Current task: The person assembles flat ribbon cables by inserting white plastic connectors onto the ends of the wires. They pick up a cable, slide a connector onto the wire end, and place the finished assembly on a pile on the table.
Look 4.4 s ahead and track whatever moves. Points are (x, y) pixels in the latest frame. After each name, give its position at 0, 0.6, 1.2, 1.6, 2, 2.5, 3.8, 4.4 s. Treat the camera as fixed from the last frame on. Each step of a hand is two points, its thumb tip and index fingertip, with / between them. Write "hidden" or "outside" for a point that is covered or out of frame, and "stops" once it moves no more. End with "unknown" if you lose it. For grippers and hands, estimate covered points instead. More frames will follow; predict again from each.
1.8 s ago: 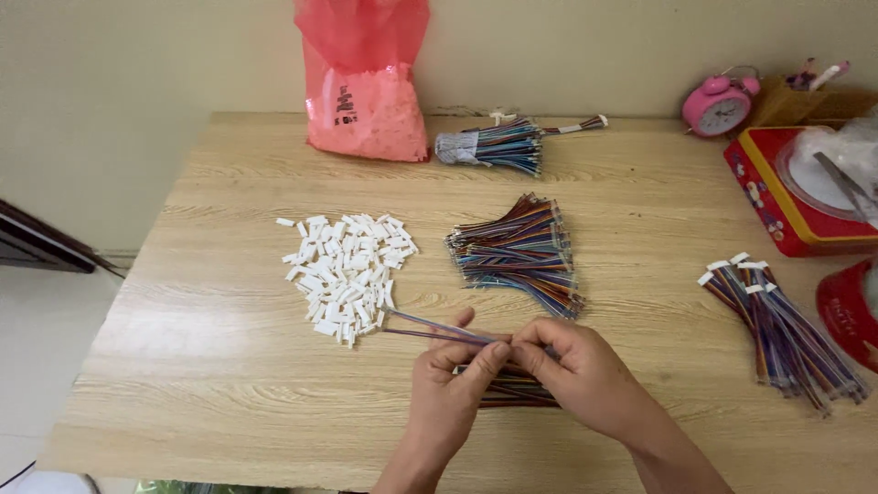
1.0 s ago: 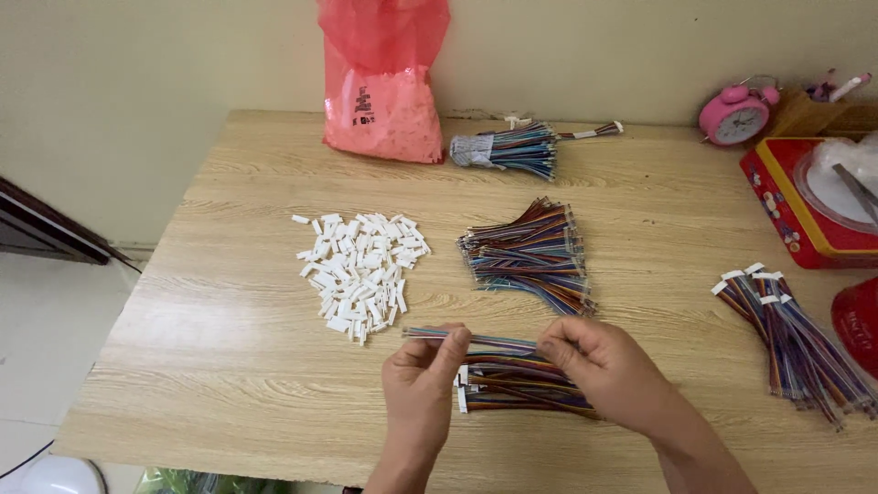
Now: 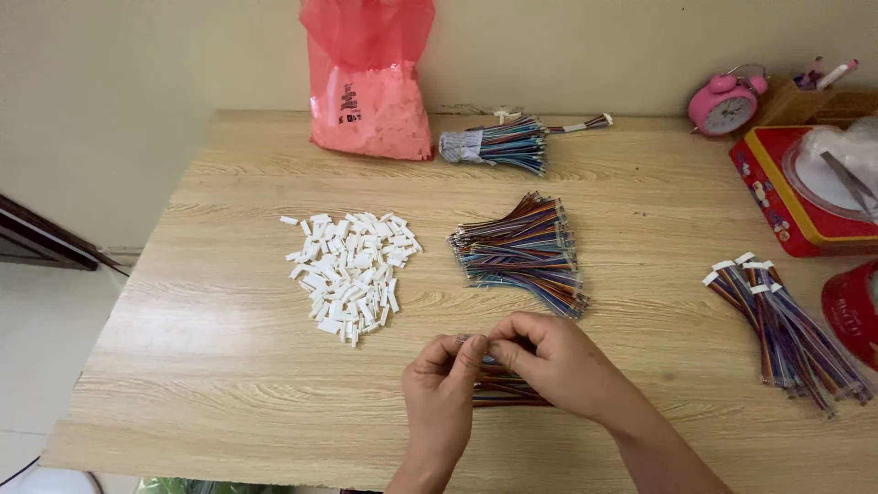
multicolored ribbon cable: (528, 349) (538, 351) (546, 353) (557, 358) (557, 355) (550, 363) stops
left hand: (477, 343)/(483, 348) (483, 346)/(492, 353) (477, 342)/(488, 350) (482, 345)/(492, 352) (451, 343)/(455, 334) (466, 350)/(481, 364) (466, 339)/(479, 356) (467, 340)/(478, 358)
right hand: (493, 348)/(491, 348) (502, 349)/(502, 353) (507, 351)/(514, 357) (497, 348)/(503, 357) (509, 347)/(512, 357) (501, 356)/(509, 366) (500, 350)/(511, 358) (498, 346)/(512, 356)

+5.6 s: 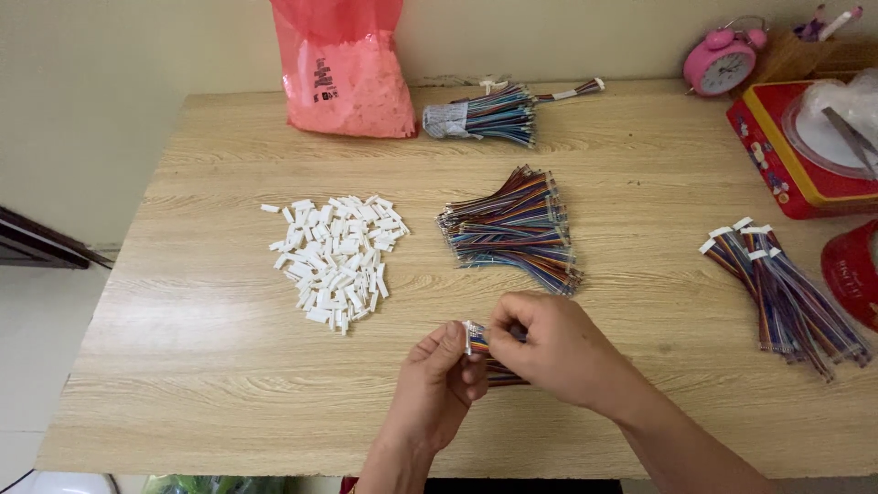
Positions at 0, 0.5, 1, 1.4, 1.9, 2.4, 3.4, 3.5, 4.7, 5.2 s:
multicolored ribbon cable: (546, 346) (556, 348) (554, 345) (564, 347) (561, 341) (556, 334) (537, 331) (540, 328) (551, 322) (556, 323)
left hand: (450, 323)/(468, 340) (461, 328)/(476, 342) (463, 331)/(480, 341) (463, 332)/(478, 340) (471, 336)/(483, 343) (469, 329)/(483, 336) (454, 321)/(468, 334) (452, 319)/(463, 336) (462, 322)/(471, 337) (464, 320)/(472, 335)
right hand: (487, 333)/(498, 341) (489, 336)/(499, 330) (496, 335)/(507, 340) (492, 337)/(505, 335) (493, 340)/(502, 334) (492, 335)/(501, 333) (487, 329)/(491, 326) (486, 326)/(490, 316) (489, 332)/(496, 321) (492, 328)/(498, 317)

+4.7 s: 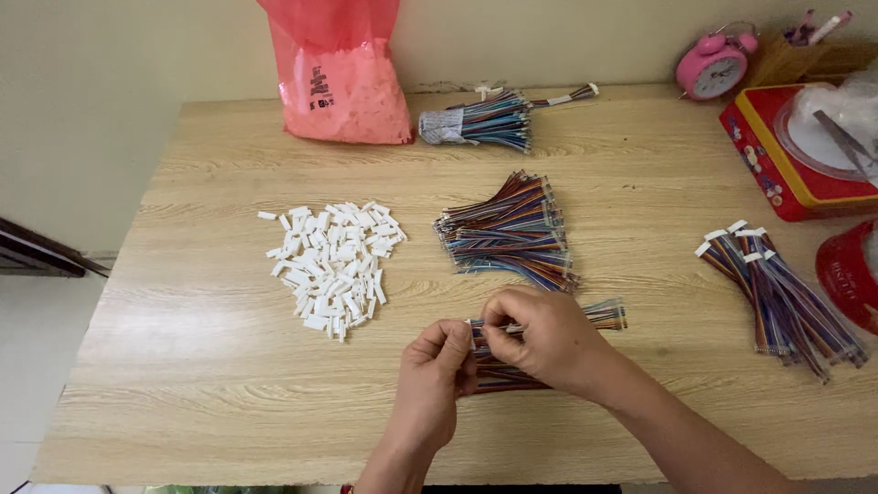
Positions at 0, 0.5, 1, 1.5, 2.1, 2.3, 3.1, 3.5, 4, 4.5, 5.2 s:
multicolored ribbon cable: (549, 324) (553, 324) (541, 327) (550, 327) (520, 319) (520, 319) hidden hidden hidden hidden hidden
multicolored ribbon cable: hidden hidden hidden hidden hidden hidden (451, 288) (453, 281) (452, 289) (454, 292) (485, 308)
left hand: (460, 324)/(470, 339) (462, 323)/(471, 338) (463, 331)/(477, 332) (470, 335)/(481, 333) (453, 320)/(447, 309) (461, 322)/(456, 305) (498, 289)/(518, 289) (501, 308)/(512, 308) (488, 307)/(501, 315) (465, 301)/(473, 316) (432, 293)/(439, 304)
right hand: (487, 334)/(494, 324) (490, 330)/(496, 319) (483, 337)/(484, 331) (484, 337)/(490, 333) (559, 238)/(550, 222) (557, 239)/(555, 226) (526, 312)/(521, 284) (526, 304)/(522, 294) (521, 308)/(515, 299) (528, 311)/(522, 297) (535, 282)/(540, 258)

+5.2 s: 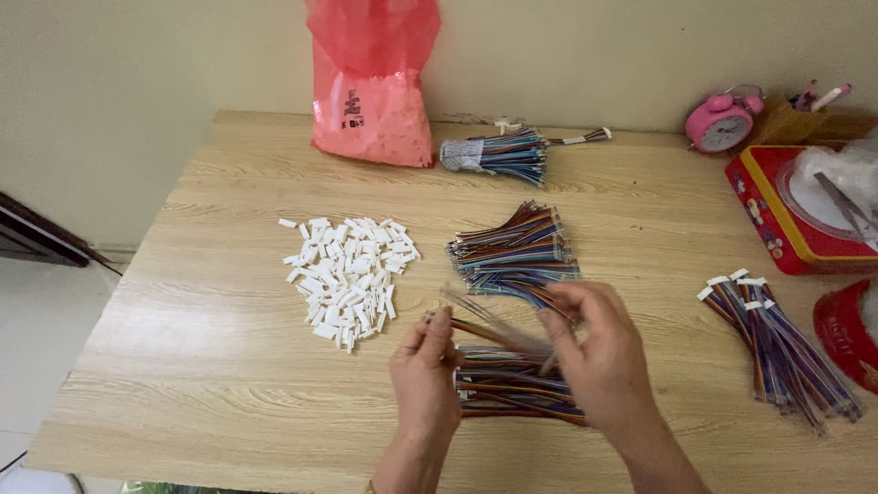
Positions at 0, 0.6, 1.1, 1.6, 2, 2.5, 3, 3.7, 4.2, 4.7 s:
multicolored ribbon cable: (494, 333) (532, 346) (550, 353) (552, 355) (553, 355) (548, 357) (542, 351) (549, 353) (548, 353) (555, 357)
white plastic connector: hidden hidden hidden hidden hidden hidden hidden hidden (458, 333) (473, 343)
left hand: (442, 313)/(448, 325) (478, 329)/(486, 322) (485, 337)/(495, 333) (463, 330)/(491, 335) (461, 331)/(487, 337) (468, 340)/(480, 343) (452, 332)/(456, 334) (390, 304)/(380, 301) (449, 328)/(460, 315) (458, 335)/(473, 322)
right hand: (546, 313)/(552, 290) (493, 344)/(485, 340) (502, 351)/(497, 358) (501, 347)/(503, 360) (503, 348)/(503, 360) (492, 355)/(486, 355) (488, 347)/(489, 354) (497, 344)/(495, 354) (492, 350)/(492, 361) (491, 360)/(501, 374)

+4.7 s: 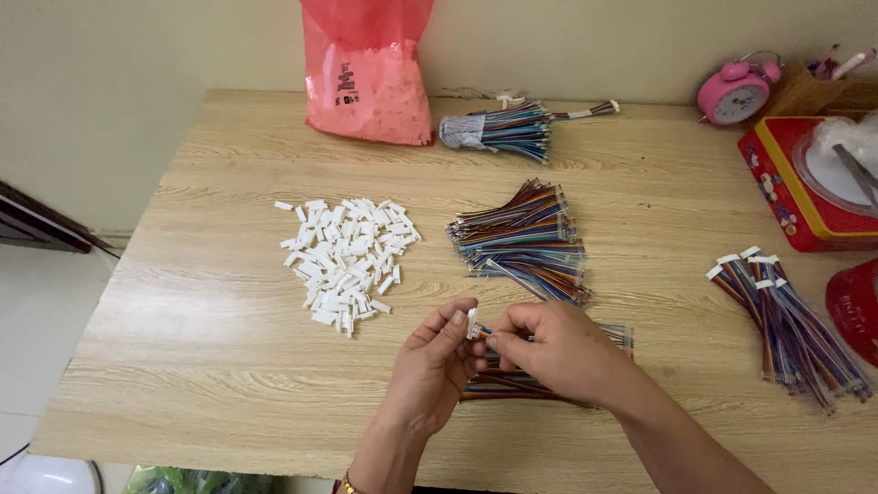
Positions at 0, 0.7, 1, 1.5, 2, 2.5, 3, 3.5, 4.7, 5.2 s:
multicolored ribbon cable: (556, 336) (557, 336) (559, 336) (561, 336) (567, 335) (565, 336) (565, 335) (566, 338) (575, 334) (568, 335)
left hand: (457, 315)/(473, 303) (457, 318)/(468, 304) (459, 319)/(470, 306) (460, 321)/(471, 308) (462, 322)/(473, 308) (465, 326)/(472, 312) (465, 328)/(472, 311) (469, 334)/(476, 315) (481, 338)/(486, 322) (475, 333)/(482, 315)
right hand: (490, 340)/(501, 354) (493, 336)/(504, 355) (494, 339)/(507, 357) (497, 345)/(505, 353) (500, 348)/(508, 346) (503, 347)/(511, 353) (501, 347)/(507, 352) (499, 350)/(512, 362) (501, 350)/(519, 356) (499, 348)/(513, 352)

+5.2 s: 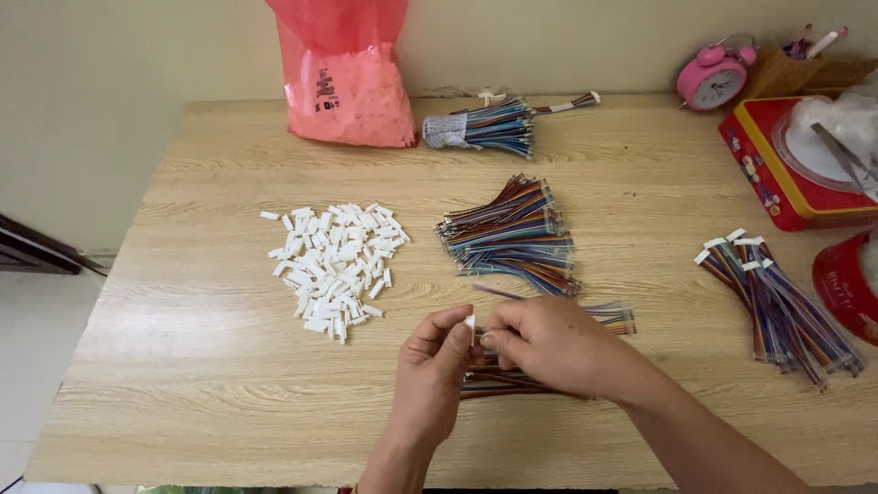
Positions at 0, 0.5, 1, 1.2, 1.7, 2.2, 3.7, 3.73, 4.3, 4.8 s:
multicolored ribbon cable: (556, 325) (548, 328) (547, 323) (541, 325) (484, 325) (489, 320) (492, 322) (496, 321) (532, 333) (539, 339)
white plastic connector: (471, 327) (465, 324) (466, 325) (460, 322) hidden hidden (413, 309) (412, 309) hidden hidden
left hand: (464, 329)/(471, 311) (459, 328)/(464, 313) (463, 328)/(467, 313) (455, 326)/(460, 312) (393, 321)/(395, 306) (425, 321)/(420, 311) (420, 315)/(435, 316) (426, 315)/(441, 317) (452, 317)/(473, 317) (463, 329)/(474, 332)
right hand: (487, 342)/(502, 345) (480, 337)/(493, 348) (477, 340)/(493, 339) (473, 339)/(485, 337) (530, 314)/(530, 318) (530, 316)/(531, 326) (538, 308)/(547, 323) (533, 308)/(539, 315) (482, 325)/(489, 336) (481, 335)/(483, 340)

